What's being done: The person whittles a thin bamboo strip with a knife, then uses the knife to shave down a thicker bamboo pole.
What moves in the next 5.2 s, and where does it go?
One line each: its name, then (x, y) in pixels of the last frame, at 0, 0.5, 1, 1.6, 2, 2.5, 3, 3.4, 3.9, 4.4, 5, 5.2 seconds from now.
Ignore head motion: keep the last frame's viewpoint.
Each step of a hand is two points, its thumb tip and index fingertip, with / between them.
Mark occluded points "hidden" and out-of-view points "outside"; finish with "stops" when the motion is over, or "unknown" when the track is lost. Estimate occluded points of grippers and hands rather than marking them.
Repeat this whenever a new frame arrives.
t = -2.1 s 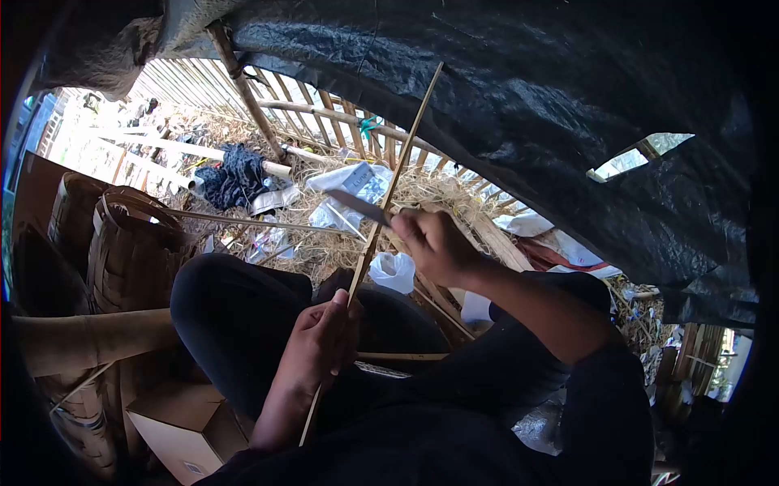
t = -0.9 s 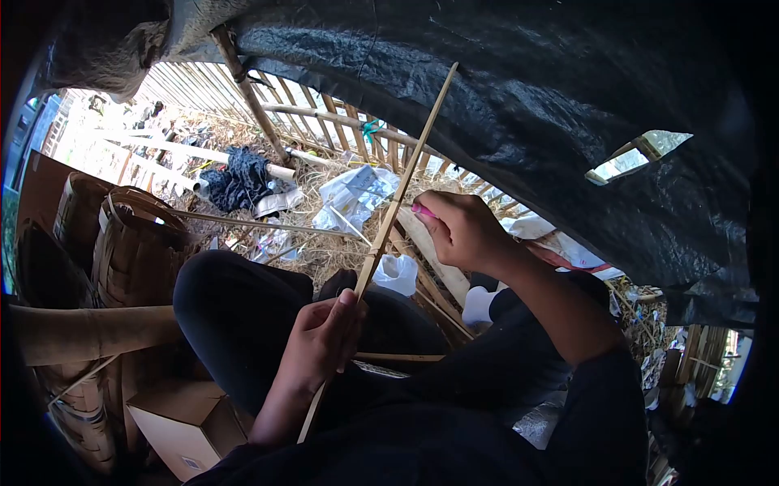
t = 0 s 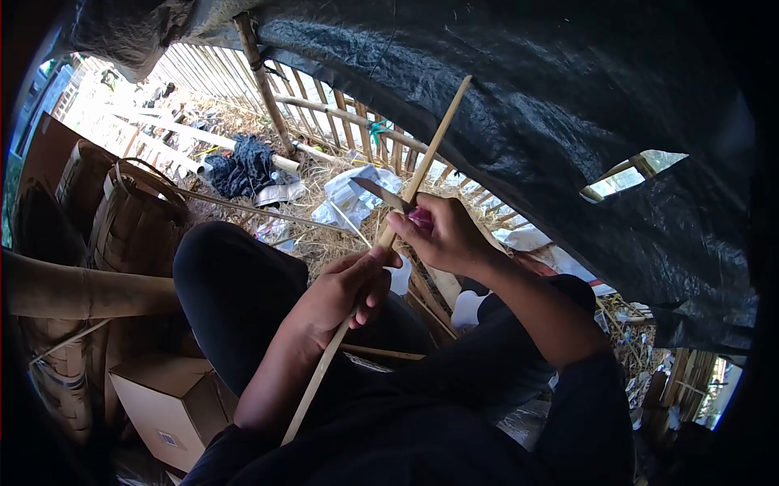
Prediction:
long bamboo strip: (385, 243) (382, 258) (365, 252) (358, 250) (357, 255) (367, 252) (368, 254) (355, 244) (351, 253) (346, 252) (347, 248) (341, 240)
knife with pink handle: (393, 199) (407, 220) (378, 239) (379, 229) (379, 216) (415, 172) (469, 125) (453, 130) (366, 245) (386, 189) (374, 215) (372, 207)
left hand: (376, 245)/(398, 268) (379, 252)/(393, 280) (361, 250)/(376, 275) (349, 248)/(366, 277) (350, 256)/(366, 281) (351, 263)/(365, 288) (345, 278)/(357, 305) (334, 268)/(350, 295) (338, 268)/(354, 297) (332, 265)/(349, 295) (328, 259)/(347, 289) (321, 256)/(337, 287)
right hand: (392, 220)/(409, 226) (410, 207)/(419, 235) (397, 221)/(407, 240) (400, 211)/(410, 231) (403, 206)/(413, 231) (437, 158)/(445, 178) (486, 117)/(487, 140) (470, 127)/(472, 152) (385, 225)/(402, 245) (406, 178)/(417, 208) (393, 198)/(407, 224) (390, 195)/(407, 220)

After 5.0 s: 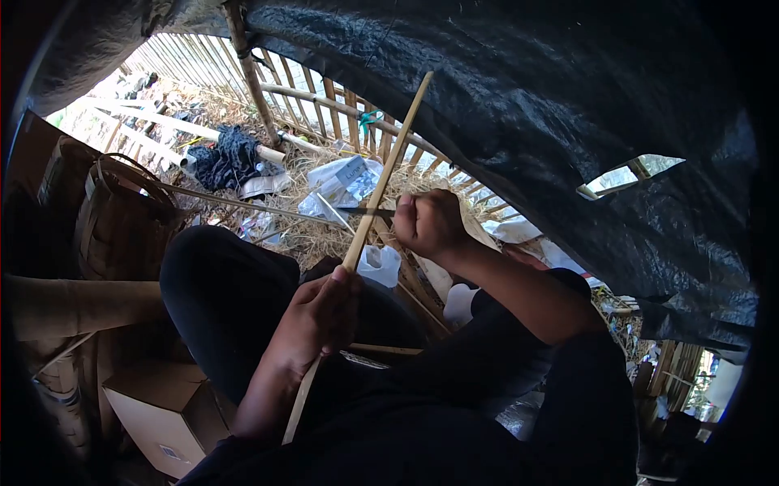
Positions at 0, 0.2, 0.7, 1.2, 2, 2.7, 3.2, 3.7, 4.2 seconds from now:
long bamboo strip: (355, 249) (351, 242) (360, 251) (362, 247) (378, 248) (358, 235) (361, 244) (360, 247) (368, 252)
knife with pink handle: (379, 213) (377, 204) (402, 158) (391, 174) (453, 125) (447, 139) (452, 165) (478, 118) (365, 243)
left hand: (337, 262)/(357, 292) (331, 259)/(349, 292) (344, 268)/(348, 301) (342, 271)/(351, 304) (350, 277)/(363, 312) (326, 268)/(349, 299) (333, 273)/(353, 303) (332, 272)/(354, 302) (342, 267)/(361, 298)
right hand: (400, 195)/(413, 221) (397, 192)/(412, 217) (420, 151)/(430, 178) (416, 159)/(428, 181) (471, 113)/(477, 137) (468, 129)/(480, 147) (433, 169)/(482, 182) (488, 116)/(501, 147) (399, 224)/(415, 251)

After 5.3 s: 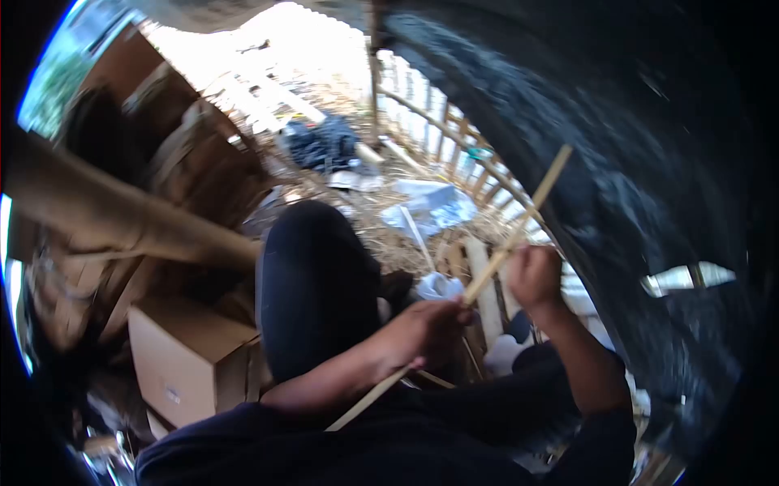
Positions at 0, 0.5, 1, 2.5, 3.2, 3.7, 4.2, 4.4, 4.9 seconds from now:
long bamboo strip: (472, 290) (477, 273) (483, 276) (494, 295) (498, 297) (478, 287) (470, 296) stops
knife with pink handle: (502, 250) (501, 227) (519, 217) (528, 229) (549, 252) (509, 243) (475, 264) (503, 240) (507, 233)
left hand: (452, 291)/(459, 315) (452, 283)/(457, 312) (453, 286)/(458, 317) (480, 317)/(478, 313) (479, 295)/(469, 334) (461, 287)/(452, 325) (454, 294)/(444, 330) stops
right hand: (517, 241)/(518, 259) (522, 228)/(522, 257) (537, 218)/(538, 244) (518, 237)/(518, 262) (548, 260)/(550, 274) (535, 239)/(532, 260) (503, 255)/(510, 278) (518, 242)/(523, 266) (531, 232)/(531, 258)

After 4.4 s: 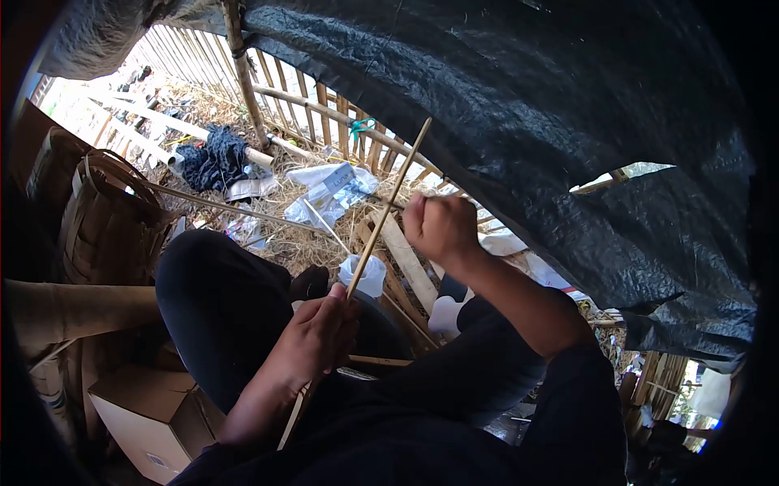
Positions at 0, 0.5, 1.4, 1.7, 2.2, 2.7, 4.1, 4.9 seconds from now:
long bamboo strip: (357, 276) (358, 280) (357, 284) (352, 285) (352, 291) (356, 293) (366, 300) (350, 288)
knife with pink handle: (391, 204) (395, 196) (386, 209) (394, 194) (422, 161) (441, 153) (454, 127) (424, 126)
left hand: (340, 281)/(345, 324) (342, 281)/(345, 325) (340, 291)/(349, 332) (336, 291)/(338, 334) (336, 297)/(338, 338) (336, 299)/(338, 342) (361, 304)/(364, 348) (333, 308)/(344, 348)
right hand: (408, 202)/(422, 226) (420, 187)/(430, 214) (410, 201)/(423, 223) (419, 186)/(428, 211) (437, 159)/(444, 183) (456, 142)/(461, 165) (466, 127)/(473, 162) (432, 128)/(447, 167)

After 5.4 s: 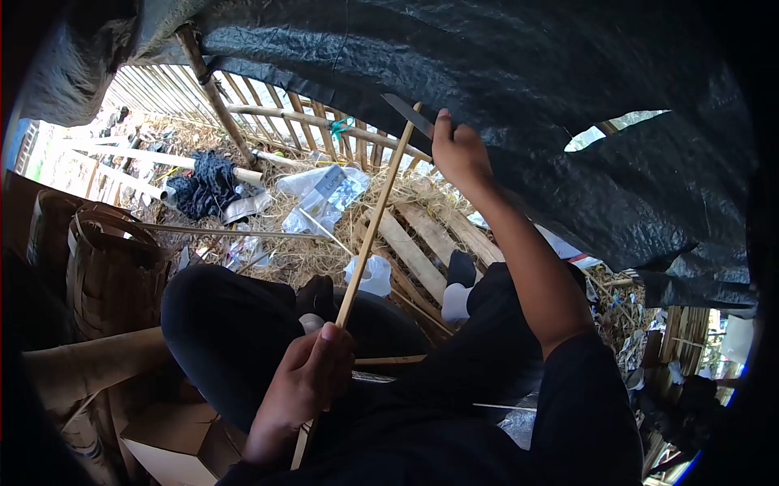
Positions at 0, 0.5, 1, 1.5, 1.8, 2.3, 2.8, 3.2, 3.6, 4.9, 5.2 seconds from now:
long bamboo strip: (353, 286) (342, 288) (340, 288) (333, 292) (327, 293) (335, 295) (335, 282) (346, 279) (343, 283) (326, 283) (325, 281)
knife with pink handle: (417, 120) (380, 152) (371, 157) (362, 155) (346, 180) (354, 179) (336, 259) (376, 156) (382, 152) (343, 209) (333, 220)
left hand: (327, 318)/(345, 359) (322, 311)/(336, 351) (320, 307)/(334, 347) (316, 306)/(326, 348) (312, 304)/(325, 346) (316, 308)/(330, 353) (307, 307)/(331, 349) (314, 309)/(342, 351) (315, 312)/(339, 354) (303, 305)/(317, 352) (306, 304)/(317, 346)
right hand: (443, 108)/(440, 142) (412, 139)/(417, 166) (404, 146)/(410, 178) (391, 149)/(394, 183) (375, 167)/(385, 205) (379, 170)/(391, 207) (352, 247)/(383, 253) (395, 169)/(409, 189) (391, 157)/(418, 189) (356, 218)/(389, 253) (353, 219)/(388, 245)

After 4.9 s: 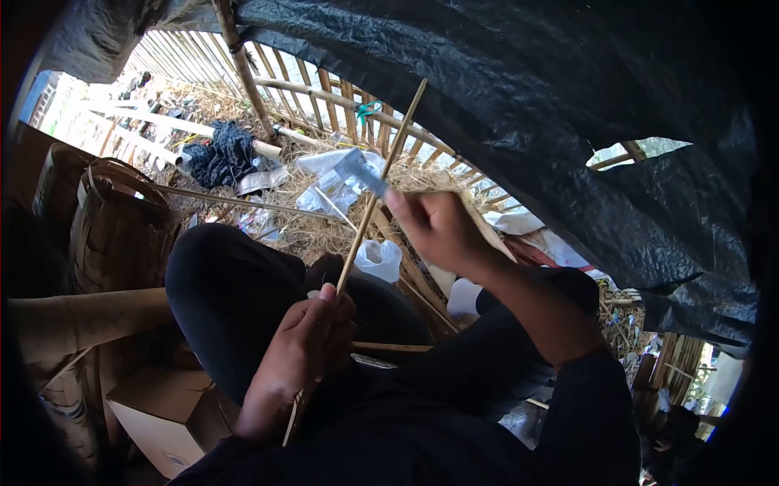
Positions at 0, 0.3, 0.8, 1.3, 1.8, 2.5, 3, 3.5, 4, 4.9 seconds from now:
long bamboo strip: (351, 256) (350, 254) (348, 249) (347, 245) (352, 240) (359, 251) stops
knife with pink handle: (375, 185) (362, 196) (363, 186) (360, 192) (350, 209) (370, 193) (363, 203) (360, 205) (353, 218) (346, 233)
left hand: (324, 277)/(332, 326) (327, 276)/(333, 320) (323, 276)/(326, 321) (320, 273)/(328, 314) (323, 268)/(333, 308) (337, 275)/(355, 314) stops
right hand: (388, 195)/(414, 235) (383, 197)/(413, 227) (378, 201)/(410, 241) (372, 202)/(400, 244) (368, 218)/(396, 258) (389, 190)/(424, 230) (380, 207)/(413, 246) (380, 212)/(412, 252) (377, 215)/(408, 251) (373, 233)/(407, 268)

